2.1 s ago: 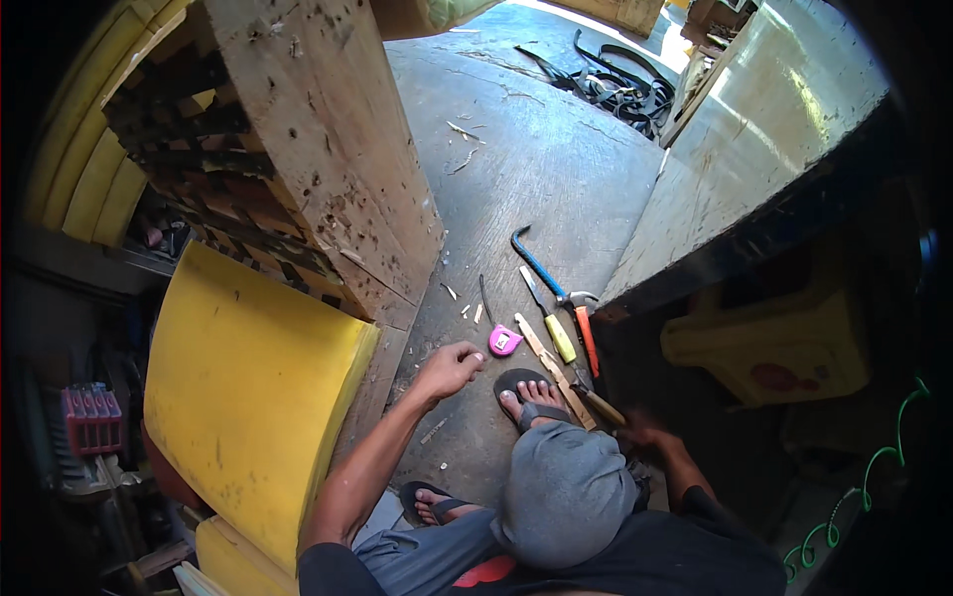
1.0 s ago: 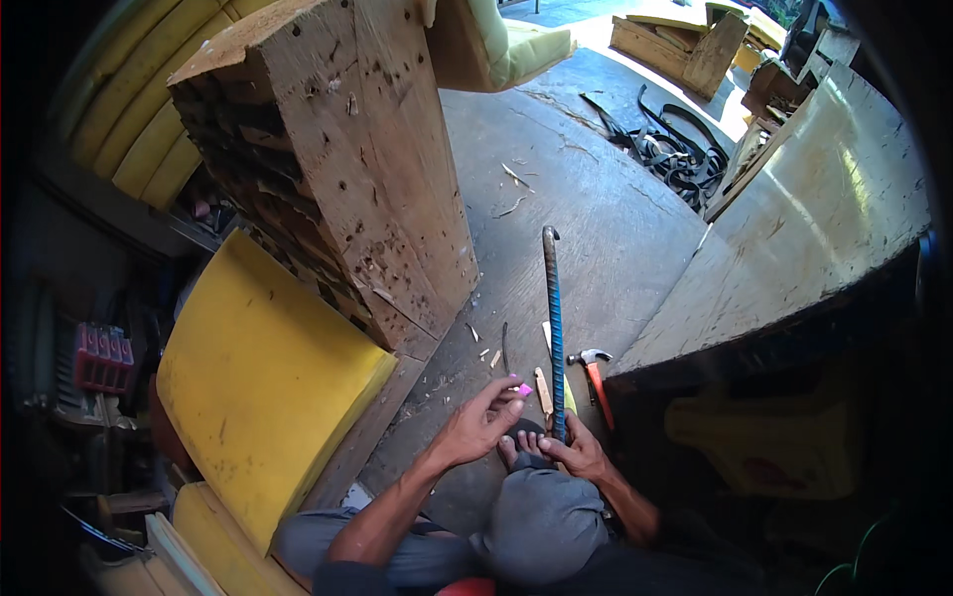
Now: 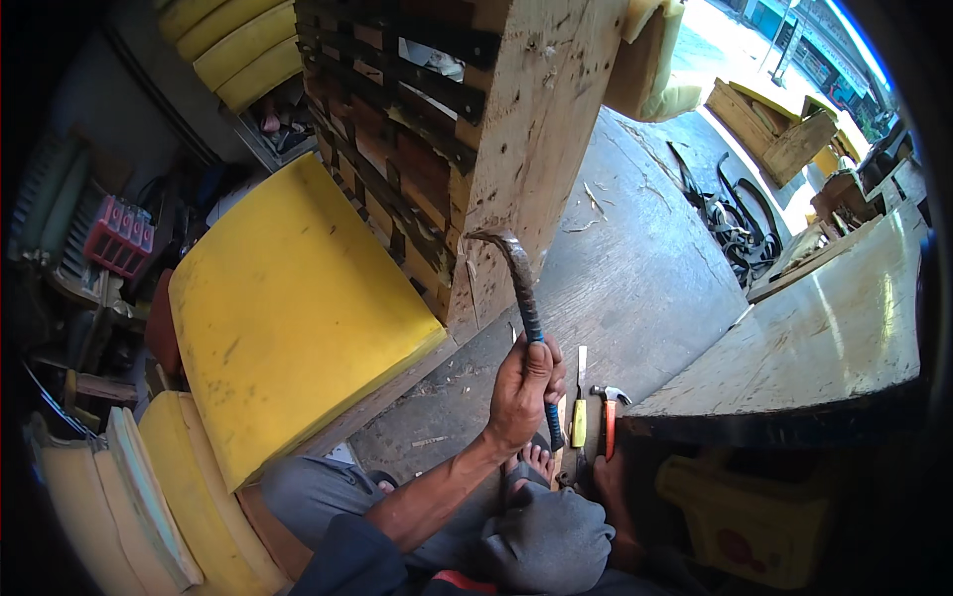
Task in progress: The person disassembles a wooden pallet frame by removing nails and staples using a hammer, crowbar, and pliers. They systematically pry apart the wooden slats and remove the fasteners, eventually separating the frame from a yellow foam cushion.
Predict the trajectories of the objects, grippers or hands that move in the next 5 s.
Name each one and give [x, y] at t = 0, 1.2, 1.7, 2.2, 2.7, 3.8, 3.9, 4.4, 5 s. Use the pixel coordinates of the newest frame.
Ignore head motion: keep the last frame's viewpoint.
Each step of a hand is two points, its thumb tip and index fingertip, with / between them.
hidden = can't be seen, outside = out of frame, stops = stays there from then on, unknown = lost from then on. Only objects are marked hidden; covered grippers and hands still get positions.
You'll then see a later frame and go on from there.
blue crowbar: [533, 328] [545, 317] [544, 316] [555, 322] [558, 326] [539, 326] [543, 324] [539, 319] [560, 317]
orange-handled claw hammer: [610, 422] [802, 390] [612, 257] [656, 239] [638, 286] [681, 351] [683, 349] [599, 294] [731, 271]
left hand: [539, 346]/[557, 357] [552, 332]/[569, 347] [550, 329]/[572, 345] [553, 316]/[580, 332] [547, 309]/[574, 331] [540, 332]/[562, 351] [544, 330]/[565, 351] [545, 324]/[561, 348] [561, 312]/[583, 337]
right hand: [602, 454]/[611, 441] [715, 383]/[718, 367] [636, 331]/[646, 321] [641, 318]/[663, 309] [649, 354]/[658, 344] [662, 408]/[645, 400] [661, 408]/[644, 399] [609, 348]/[621, 346] [674, 320]/[673, 324]

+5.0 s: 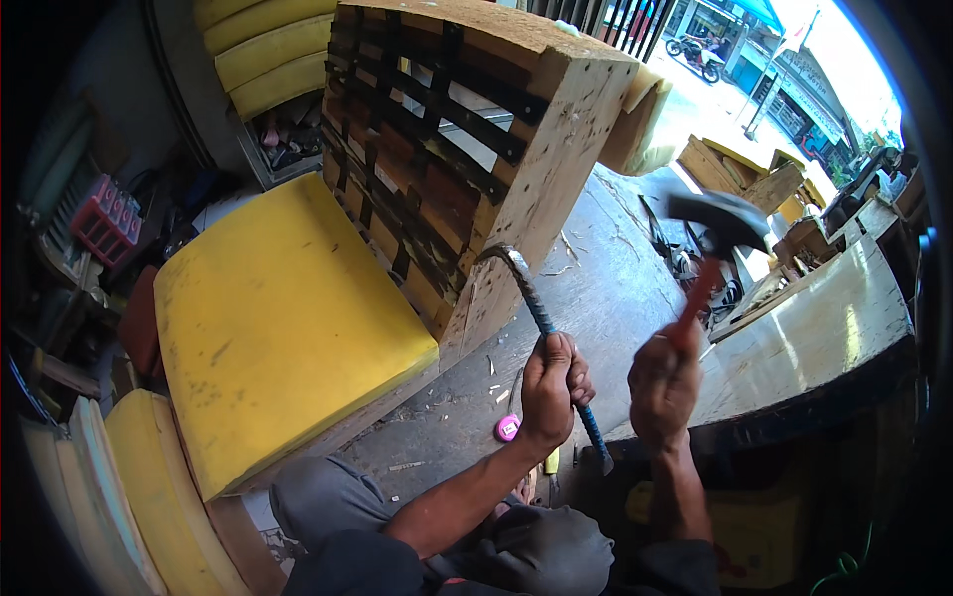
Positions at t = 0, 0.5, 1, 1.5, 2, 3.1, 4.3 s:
blue crowbar: [551, 340] [541, 340] [548, 343] [545, 345] [549, 347] [575, 411] hidden
orange-handled claw hammer: [698, 294] [674, 253] [582, 289] [580, 520] hidden [616, 524] hidden
left hand: [552, 335]/[570, 358] [540, 323]/[561, 345] [540, 334]/[563, 355] [532, 332]/[559, 351] [532, 325]/[563, 343] [534, 19]/[532, 20] [200, 453]/[191, 425]
right hand: [654, 333]/[651, 340] [668, 321]/[656, 337] [611, 344]/[628, 356] [581, 527]/[590, 520] [653, 445]/[625, 420] [782, 513]/[710, 524] [572, 511]/[580, 510]

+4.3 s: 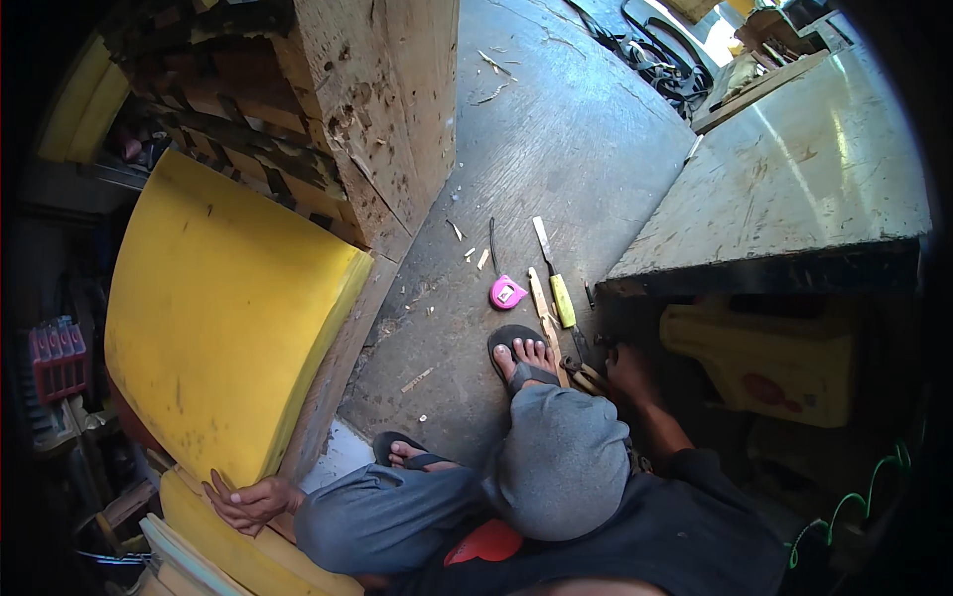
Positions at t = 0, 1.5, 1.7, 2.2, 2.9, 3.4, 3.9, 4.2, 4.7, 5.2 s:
pincers with yellowish handles: [585, 378] [563, 274] [375, 268] [311, 255] [304, 253] [323, 235] [312, 248] [313, 248] [344, 231] [335, 235]
left hand: [228, 500]/[208, 475] [167, 419]/[156, 408] [169, 423]/[157, 411] [173, 421]/[158, 410] [175, 420]/[161, 409] [282, 275]/[322, 266] [280, 181]/[338, 181] [289, 179]/[337, 172] [287, 191]/[358, 184] [276, 204]/[348, 193]
right hand: [608, 355]/[616, 351] [560, 335]/[555, 304] [379, 300]/[359, 272] [281, 228]/[272, 250] [278, 233]/[264, 258] [271, 244]/[268, 264] [288, 301]/[282, 300] [374, 351]/[337, 307] [405, 311]/[380, 284] [377, 286]/[360, 291]

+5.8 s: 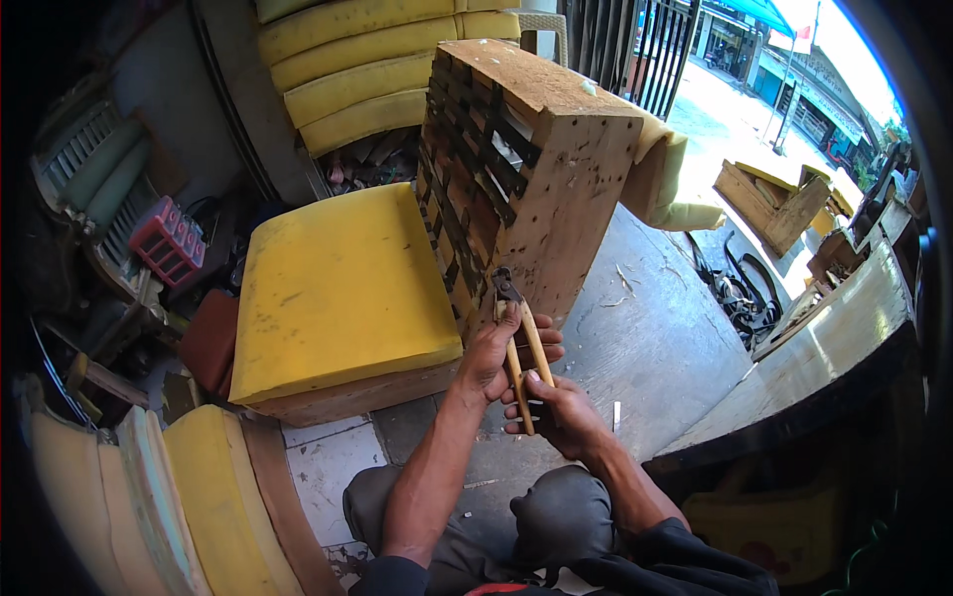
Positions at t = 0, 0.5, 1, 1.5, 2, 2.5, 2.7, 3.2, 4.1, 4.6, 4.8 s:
orange-handled claw hammer: hidden hidden hidden hidden hidden [625, 551] [624, 544] [645, 428] [566, 299] [636, 360] [644, 490]
left hand: [510, 304]/[542, 322] [509, 305]/[542, 325] [502, 299]/[540, 318] [510, 303]/[546, 326] [522, 315]/[539, 341] [509, 313]/[523, 345] [503, 312]/[516, 343] [532, 319]/[545, 349] stops
right hand: [532, 372]/[516, 387] [535, 372]/[517, 388] [534, 366]/[513, 384] [536, 366]/[509, 384] [522, 360]/[498, 375] [622, 574]/[646, 569] [611, 577]/[634, 570] [655, 457]/[659, 453] [592, 343]/[602, 326] [636, 395]/[643, 391] [644, 512]/[654, 513]

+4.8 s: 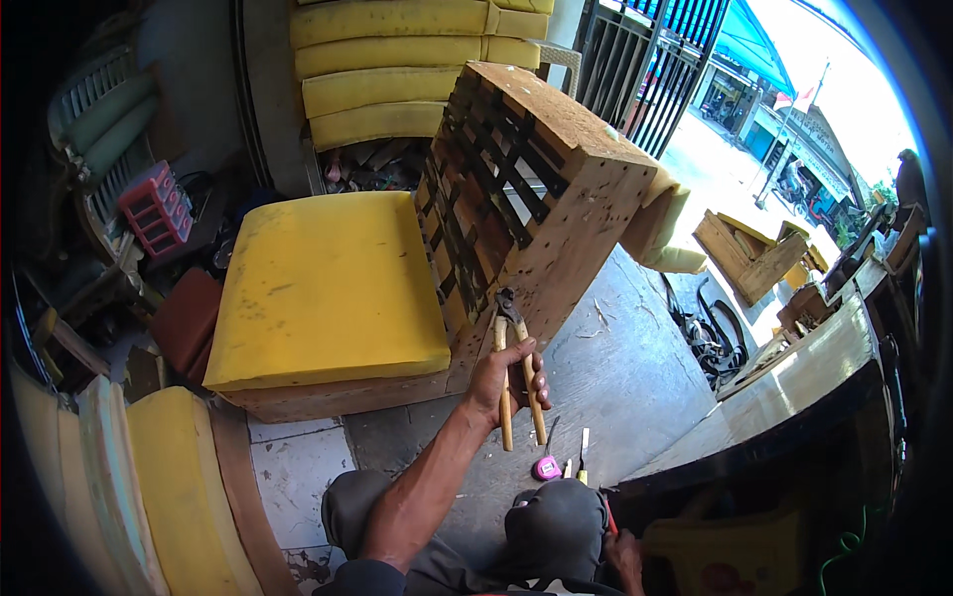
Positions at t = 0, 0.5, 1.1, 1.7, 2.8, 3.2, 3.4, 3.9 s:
orange-handled claw hammer: [609, 516] hidden hidden [601, 484] stops
pincers with yellowish handles: [515, 367] [523, 365] [527, 355] [501, 358] [533, 355] [545, 345] [546, 350] [544, 353]
left hand: [529, 339]/[537, 362] [538, 337]/[544, 358] [545, 345]/[515, 330] [526, 368]/[516, 348] [557, 348]/[551, 345] [572, 330]/[566, 339] [569, 330]/[567, 341] [551, 322]/[551, 341]
right hand: [609, 535]/[619, 537] [584, 427]/[533, 432] [519, 393]/[516, 416] [476, 398]/[479, 419] [529, 411]/[541, 421] [566, 400]/[569, 410] [556, 405]/[544, 421] [551, 400]/[538, 401]

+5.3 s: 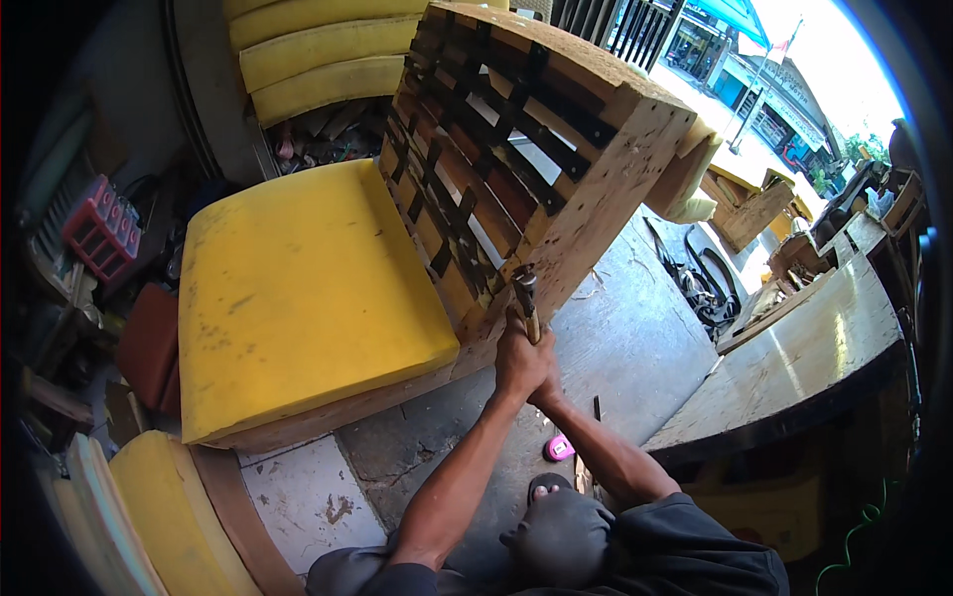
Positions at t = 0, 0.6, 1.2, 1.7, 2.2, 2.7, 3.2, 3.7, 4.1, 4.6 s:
pincers with yellowish handles: [532, 322] [543, 336] [541, 344] [559, 353] [590, 476] [610, 493] [608, 502] [635, 435] [726, 370] [624, 374]
wooden seat frame with yellow foam cushion: [418, 253] [418, 253] [418, 253] [418, 253] [418, 253] [418, 253] [392, 255] [441, 257] [488, 261] [508, 261]
left hand: [552, 336]/[528, 318] [573, 339]/[560, 346] [423, 295]/[413, 296] [432, 292]/[427, 299] [437, 293]/[433, 300] [418, 272]/[413, 272] [168, 333]/[159, 345] [239, 408]/[229, 436] [352, 520]/[336, 532] [532, 236]/[528, 215]
right hand: [514, 370]/[519, 352] [547, 397]/[543, 384] [548, 397]/[562, 398] [560, 415]/[564, 416] [600, 509]/[608, 498] [600, 516]/[606, 502] [592, 526]/[597, 510] [620, 473]/[621, 461] [693, 426]/[698, 409] [613, 425]/[606, 395]

